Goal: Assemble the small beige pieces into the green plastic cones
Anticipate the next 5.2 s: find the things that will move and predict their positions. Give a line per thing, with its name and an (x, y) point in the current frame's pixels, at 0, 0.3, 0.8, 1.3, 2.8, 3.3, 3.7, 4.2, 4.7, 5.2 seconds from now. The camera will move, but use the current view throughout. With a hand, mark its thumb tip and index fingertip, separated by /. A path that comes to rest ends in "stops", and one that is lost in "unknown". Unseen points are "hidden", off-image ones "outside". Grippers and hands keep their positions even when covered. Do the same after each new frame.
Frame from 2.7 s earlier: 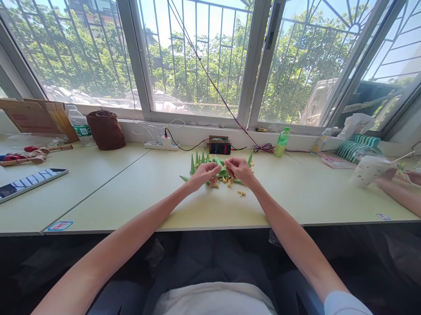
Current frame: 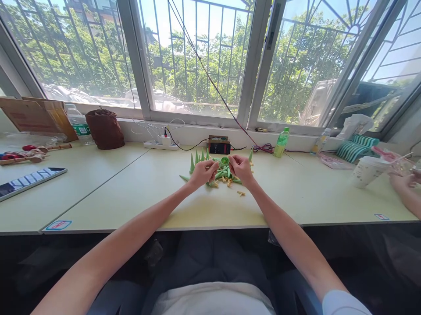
green plastic cone: (224, 162) (221, 166) (218, 162) (220, 165) (221, 164) (219, 162) (218, 159) (216, 160) (217, 161) (221, 177)
left hand: (221, 164)/(220, 169) (220, 161)/(221, 174) (224, 171)/(219, 175) (223, 172)/(221, 173) (223, 169)/(221, 166) (225, 168)/(223, 172) (226, 172)/(223, 170) (223, 168)/(224, 167) (223, 169)/(220, 169) (225, 182)/(218, 181)
right hand: (227, 156)/(229, 164) (225, 159)/(226, 166) (223, 162)/(226, 169) (222, 163)/(226, 170) (225, 158)/(227, 166) (223, 160)/(225, 167) (222, 161)/(226, 169) (218, 169)/(222, 171) (220, 166)/(223, 170) (232, 178)/(233, 181)

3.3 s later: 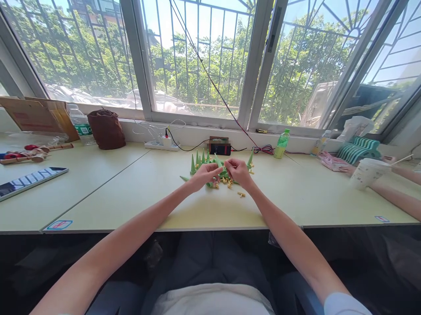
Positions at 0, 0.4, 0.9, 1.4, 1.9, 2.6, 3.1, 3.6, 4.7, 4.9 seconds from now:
green plastic cone: (220, 163) (218, 160) (217, 161) (217, 161) (222, 177) (222, 182) (221, 181) (215, 169) (213, 166) (213, 166)
small beige piece: hidden hidden hidden hidden hidden (228, 182) (227, 180) (227, 165) (222, 171) (222, 171)
left hand: (225, 169)/(223, 173) (226, 173)/(223, 171) (224, 169)/(225, 168) (224, 170)/(221, 170) (225, 183)/(219, 182) (227, 186)/(224, 185) (227, 186)/(224, 185) (225, 171)/(220, 173) stops
right hand: (224, 161)/(226, 168) (223, 162)/(227, 170) (218, 170)/(223, 172) (220, 167)/(224, 171) (232, 179)/(234, 182) (230, 188)/(230, 188) (229, 179)/(231, 181) (228, 165)/(227, 166) (223, 172)/(224, 172) (224, 173)/(223, 172)

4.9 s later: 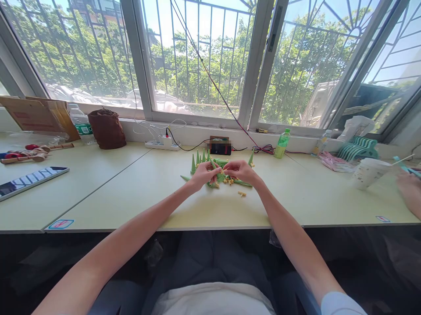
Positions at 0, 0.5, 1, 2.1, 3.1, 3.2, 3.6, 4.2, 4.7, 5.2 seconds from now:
right hand: (224, 173)/(224, 172) (223, 172)/(227, 176) (223, 173)/(224, 173) (222, 172)/(225, 174) (223, 172)/(231, 179) (223, 171)/(231, 179) (223, 173)/(226, 175) (223, 171)/(227, 176) (225, 172)/(228, 177) (224, 170)/(232, 177)

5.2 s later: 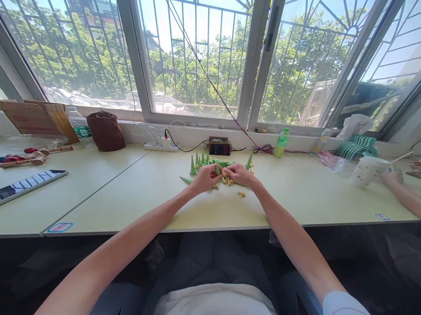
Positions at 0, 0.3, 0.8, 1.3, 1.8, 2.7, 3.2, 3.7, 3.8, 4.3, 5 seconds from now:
green plastic cone: (217, 171) (217, 170) (217, 171) (217, 171) (197, 160) hidden hidden hidden hidden hidden hidden
green plastic cone: (187, 181) (187, 181) (187, 181) (187, 181) (187, 181) (193, 182) (194, 184) (220, 153) (221, 157) (220, 163) (218, 166)
left hand: (224, 176)/(221, 175) (224, 175)/(221, 176) (224, 176)/(220, 176) (223, 175)/(220, 176) (204, 163)/(200, 164) (198, 179)/(191, 182) (203, 184)/(197, 191) (222, 164)/(223, 166) (223, 168)/(225, 168) (222, 174)/(224, 165) (224, 175)/(218, 162)
right hand: (224, 170)/(231, 178) (223, 170)/(231, 178) (223, 170)/(231, 178) (222, 170)/(230, 178) (222, 165)/(228, 176) (229, 170)/(231, 174) (232, 179)/(228, 180) (232, 184)/(229, 183) (231, 185)/(229, 184) (231, 186)/(230, 186) (229, 180)/(233, 185)

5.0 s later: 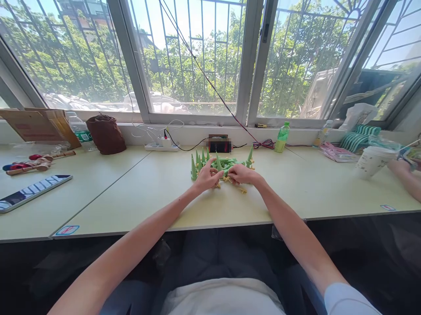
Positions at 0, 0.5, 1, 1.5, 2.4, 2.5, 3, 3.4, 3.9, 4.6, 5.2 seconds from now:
small beige piece: (228, 176) (226, 168) (225, 166) (225, 166) (224, 168) (224, 168) (223, 168) (222, 164) (221, 166) hidden hidden
left hand: (225, 172)/(219, 159) (229, 175)/(221, 177) (223, 167)/(217, 173) (223, 165)/(220, 168) (219, 163)/(219, 163) (219, 163)/(219, 163) (221, 165)/(220, 165) (219, 162)/(217, 165) (222, 166)/(220, 167) stops
right hand: (231, 177)/(234, 182) (228, 165)/(232, 172) (227, 164)/(231, 170) (227, 164)/(231, 170) (226, 164)/(229, 171) (226, 164)/(229, 171) (224, 165)/(230, 173) (222, 164)/(226, 170) (221, 165)/(230, 174) (225, 157)/(229, 167) (223, 160)/(228, 169)

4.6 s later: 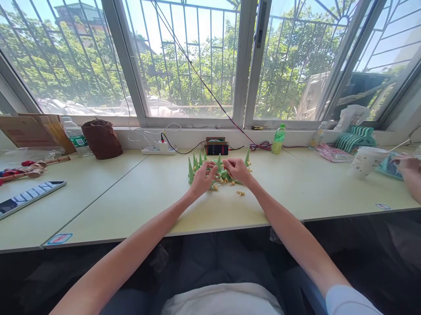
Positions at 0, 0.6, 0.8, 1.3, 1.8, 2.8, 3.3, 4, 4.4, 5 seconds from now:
green plastic cone: (219, 164) (219, 171) (220, 176) (218, 171) (217, 165) (218, 170) (219, 166) (220, 175) (219, 170) (219, 168)
left hand: (218, 167)/(216, 166) (219, 168)/(216, 169) (221, 172)/(218, 170) (221, 173)/(217, 167) (212, 160)/(216, 177) (221, 178)/(217, 178) (216, 165)/(215, 169) (220, 170)/(216, 178) (222, 175)/(221, 174) (215, 163)/(215, 175)

